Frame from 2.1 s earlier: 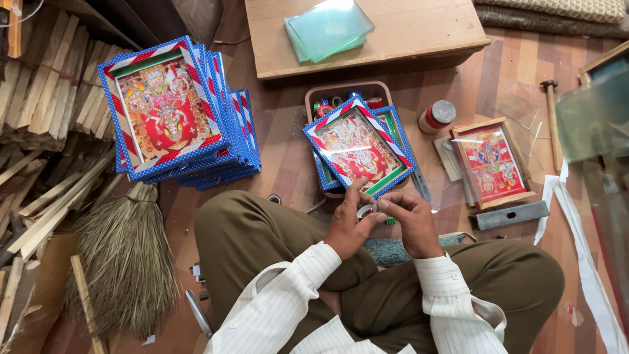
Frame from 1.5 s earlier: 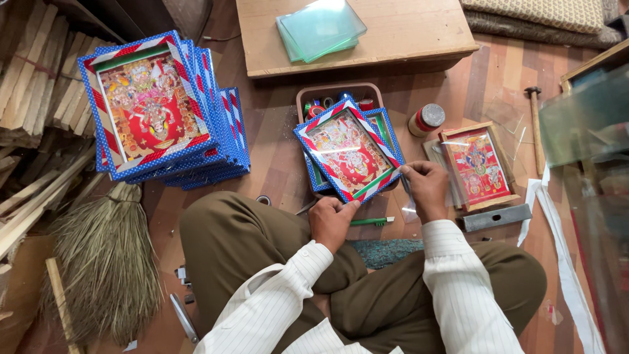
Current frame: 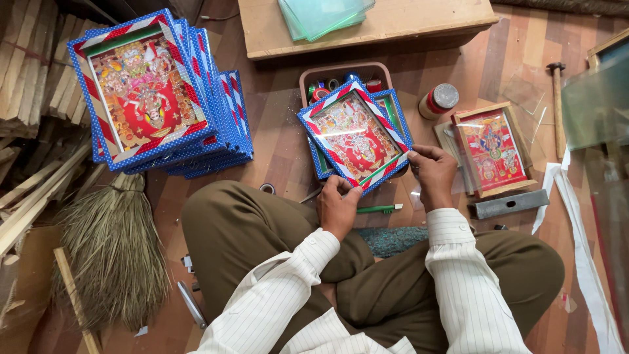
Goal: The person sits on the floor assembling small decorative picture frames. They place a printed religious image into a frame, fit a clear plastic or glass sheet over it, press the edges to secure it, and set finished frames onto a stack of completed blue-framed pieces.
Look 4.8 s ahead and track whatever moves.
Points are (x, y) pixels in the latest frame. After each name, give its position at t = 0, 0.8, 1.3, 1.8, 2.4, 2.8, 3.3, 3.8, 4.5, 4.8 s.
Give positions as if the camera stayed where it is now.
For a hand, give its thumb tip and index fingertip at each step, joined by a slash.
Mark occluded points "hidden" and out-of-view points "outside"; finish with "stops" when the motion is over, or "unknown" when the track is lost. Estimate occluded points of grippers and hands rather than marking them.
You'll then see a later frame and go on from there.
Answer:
blue-edged frame with red deity picture: (354, 136) (375, 138) (375, 147) (384, 152) (408, 157) (408, 152) (406, 151) (406, 151) (409, 153) (414, 152)
roll of red and silver striped tape: (342, 188) (364, 183) (361, 189) (368, 189) (389, 190) (392, 189) (392, 188) (396, 189) (398, 198) (400, 202)
clear glass sheet: (434, 187) (434, 187) (459, 172) (469, 177) (427, 169) (409, 180) (407, 183) (408, 179) (484, 170) (479, 170)
left hand: (359, 187)/(348, 190) (379, 182)/(370, 185) (372, 188)/(363, 192) (379, 188)/(370, 186) (401, 193)/(392, 190) (401, 190)/(397, 188) (401, 189)/(398, 188) (394, 181)/(397, 180) (414, 189)/(410, 194) (418, 190)/(414, 194)
right hand: (410, 150)/(411, 144) (408, 160)/(440, 150) (441, 165)/(474, 178) (454, 175)/(464, 184) (441, 178)/(454, 166) (420, 178)/(433, 161) (418, 176)/(431, 158) (419, 178)/(434, 159) (500, 194)/(502, 195) (501, 181)/(499, 183)

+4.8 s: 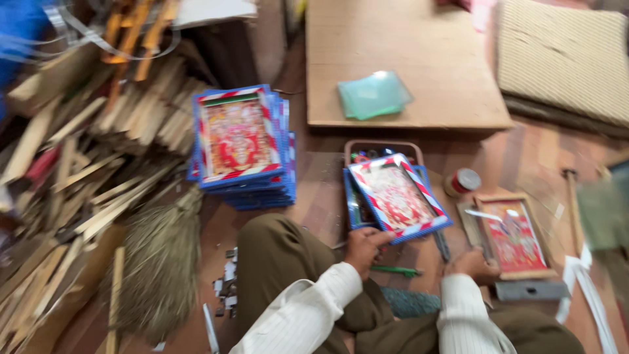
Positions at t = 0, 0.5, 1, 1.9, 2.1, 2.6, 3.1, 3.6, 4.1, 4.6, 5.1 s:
blue-edged frame with red deity picture: (398, 198) (395, 194) (250, 130) (236, 113) stops
blue-edged frame with purple deity picture: hidden (379, 201) (379, 201) (375, 189) (388, 191) (397, 192) (395, 188) (395, 188) (395, 188) (387, 178) (384, 176)
roll of red and silver striped tape: (369, 244) (368, 251) hidden hidden hidden (372, 241) (387, 234) (389, 236) (354, 212) (344, 201) (344, 199)
clear glass sheet: (476, 236) hidden hidden (464, 242) stops
left hand: (392, 235)/(388, 240) (372, 225)/(376, 239) (348, 207)/(357, 221) (345, 207)/(332, 206) (363, 211)/(351, 209) (372, 226)/(359, 217) (402, 239)/(390, 202) (404, 240)/(394, 211) (372, 214)/(354, 217) (359, 206)/(343, 202) (358, 205)/(343, 200)
right hand: (492, 243)/(491, 247) (430, 200)/(427, 194) (282, 159)/(278, 157) (416, 203)/(431, 195) (422, 213)/(429, 204) (437, 214)/(455, 202) (410, 232)/(400, 228) (407, 232)/(401, 228) (435, 203)/(437, 203) (430, 196)/(431, 197) (429, 194)/(430, 196)

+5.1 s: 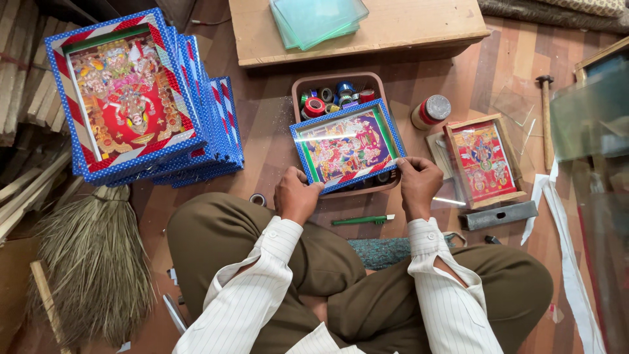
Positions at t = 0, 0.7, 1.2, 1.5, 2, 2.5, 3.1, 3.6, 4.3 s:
blue-edged frame with purple deity picture: (348, 147) (347, 146) (345, 145) (345, 145) (345, 146) (345, 146) (345, 146) (346, 149) (335, 153)
left hand: (321, 185)/(303, 181) (319, 186)/(302, 181) (318, 186)/(300, 181) (318, 187)/(300, 181) (317, 186)/(300, 182) (316, 186)/(298, 181) (316, 188)/(298, 181) (316, 190)/(297, 185) (306, 194)/(288, 188)
right hand: (401, 159)/(402, 160) (401, 158)/(402, 160) (400, 159)/(401, 160) (399, 159)/(401, 160) (398, 159)/(403, 155) (401, 156)/(404, 154) (400, 156)/(403, 154) (340, 173)/(403, 164) (435, 188)/(437, 205)

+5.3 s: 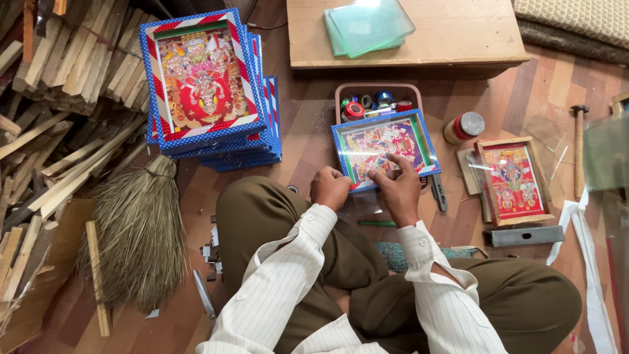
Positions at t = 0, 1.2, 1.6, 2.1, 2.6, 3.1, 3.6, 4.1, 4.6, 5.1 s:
blue-edged frame with purple deity picture: (385, 151) (384, 149) (388, 150) (393, 149) (384, 155) (378, 151) (379, 152) (379, 152) (375, 148) (374, 145)
roll of red and silver striped tape: hidden hidden hidden hidden (364, 208) (369, 202) (382, 212) (368, 207) (352, 199) (352, 191)
clear glass sheet: (378, 184) (475, 187) (460, 196) (472, 204) stops
left hand: (346, 180)/(341, 180) (357, 181)/(337, 172) (353, 152)/(332, 141) (378, 126)/(359, 116) (370, 188)/(353, 184) (370, 199)/(354, 174) (397, 218)/(379, 172) (384, 205)/(367, 214) (369, 198)/(354, 205) (369, 191)/(352, 189)
right hand: (370, 173)/(388, 156) (483, 198)/(500, 196) (473, 208)/(478, 211) (379, 180)/(389, 176) (408, 186)/(413, 158) (427, 176)/(432, 164) (406, 207)/(399, 201) (402, 196)/(402, 195) (422, 174)/(423, 176) (421, 170)/(422, 172)

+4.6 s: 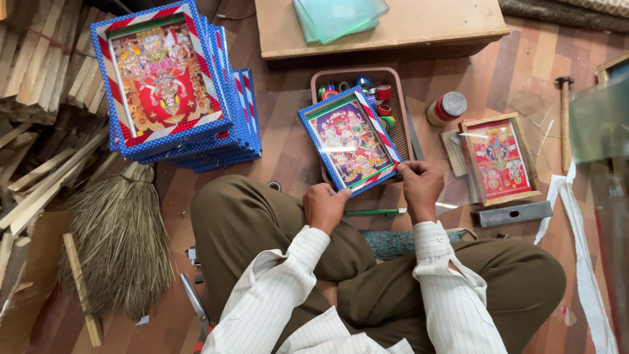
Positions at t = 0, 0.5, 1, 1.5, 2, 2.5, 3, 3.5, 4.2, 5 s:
clear glass sheet: (450, 193) (450, 193) (450, 193) (450, 193) (450, 193) (450, 193) (450, 193) (444, 188) (475, 154) (358, 180)
left hand: (349, 192)/(335, 200) (348, 185)/(331, 184) (349, 186)/(333, 185) (350, 186)/(334, 185) (348, 187)/(334, 185) (347, 188)/(334, 186) (346, 189)/(332, 187) (344, 189)/(328, 187) (337, 188)/(325, 186) (336, 189)/(332, 190)
right hand: (401, 164)/(402, 165) (399, 160)/(400, 162) (401, 160)/(401, 161) (398, 163)/(407, 154) (401, 161)/(405, 155) (401, 161)/(405, 155) (376, 172)/(417, 158) (442, 166)/(469, 187) (451, 168)/(472, 169) (354, 179)/(375, 155)

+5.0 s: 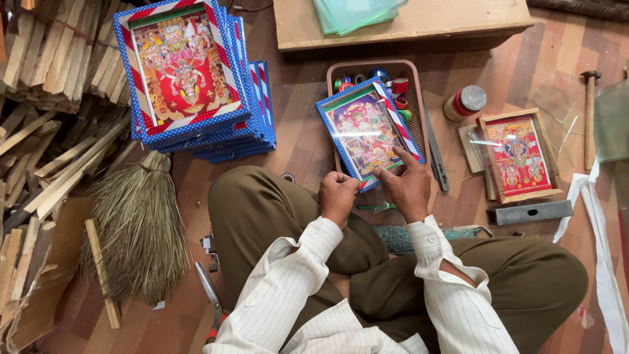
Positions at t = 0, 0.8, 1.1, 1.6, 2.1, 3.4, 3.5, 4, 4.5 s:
blue-edged frame with purple deity picture: (369, 135) (366, 136) (369, 134) (372, 138) (376, 128) (381, 142) stops
roll of red and silver striped tape: (346, 182) (345, 175) (335, 131) hidden hidden (382, 210) (382, 210) (377, 213) (336, 195)
clear glass sheet: (378, 172) (475, 169) (465, 166) (454, 187) stops
left hand: (356, 181)/(352, 182) (353, 157)/(347, 162) (354, 125)/(341, 125) (360, 88)/(333, 85) (348, 111)/(328, 117) (395, 221)/(386, 174) (397, 222)/(389, 174) (398, 214)/(380, 221) (356, 193)/(338, 202)
right hand: (374, 171)/(395, 149) (479, 174)/(485, 178) (474, 177)/(475, 186) (379, 176)/(384, 177) (418, 166)/(420, 156) (402, 208)/(392, 201) (404, 209)/(394, 203) (403, 207)/(397, 205) (443, 152)/(445, 153)

